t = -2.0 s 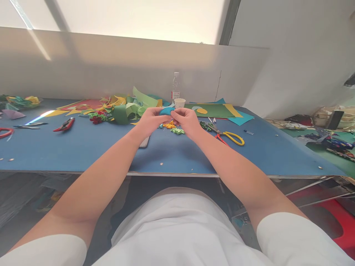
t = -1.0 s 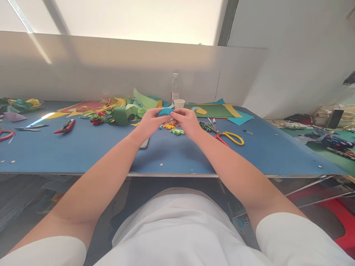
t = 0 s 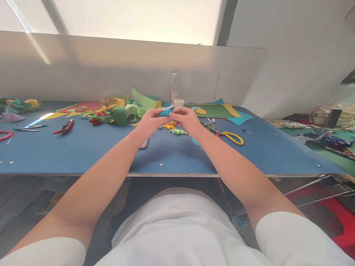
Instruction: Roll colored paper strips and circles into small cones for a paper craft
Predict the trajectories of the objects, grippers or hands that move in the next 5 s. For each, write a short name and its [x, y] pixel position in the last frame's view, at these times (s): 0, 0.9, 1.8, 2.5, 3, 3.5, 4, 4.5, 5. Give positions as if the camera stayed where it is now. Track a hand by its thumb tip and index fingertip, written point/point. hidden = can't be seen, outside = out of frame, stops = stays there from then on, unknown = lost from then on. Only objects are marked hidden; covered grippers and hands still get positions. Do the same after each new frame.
right hand: [167, 113]/[173, 116] [166, 115]/[174, 118] [165, 116]/[172, 119] [167, 115]/[171, 117] [163, 119]/[174, 120] [167, 119]/[171, 119] [165, 116]/[174, 119] stops

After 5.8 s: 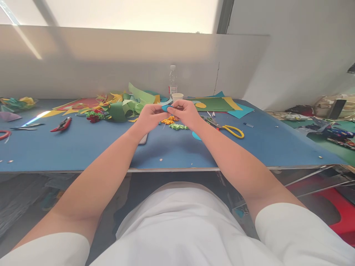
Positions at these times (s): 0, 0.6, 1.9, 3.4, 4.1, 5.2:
right hand: [166, 108]/[173, 113] [161, 113]/[171, 110] [166, 117]/[170, 116] [171, 113]/[171, 111] [168, 116]/[170, 113] [164, 125]/[175, 114]

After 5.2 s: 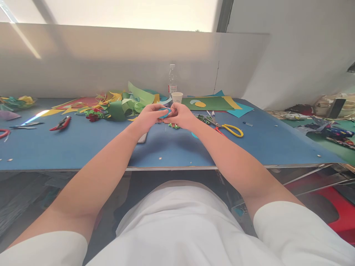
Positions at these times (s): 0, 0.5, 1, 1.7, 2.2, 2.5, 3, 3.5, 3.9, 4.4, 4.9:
blue paper circle: [165, 113] [163, 110] [161, 108] [163, 109] [165, 108] [163, 108] stops
right hand: [163, 123]/[174, 113] [161, 123]/[169, 117] [166, 111]/[169, 115] [170, 113]/[171, 115] [172, 110]/[173, 113] [170, 110]/[173, 113] [169, 110]/[171, 113] [166, 109]/[168, 110] stops

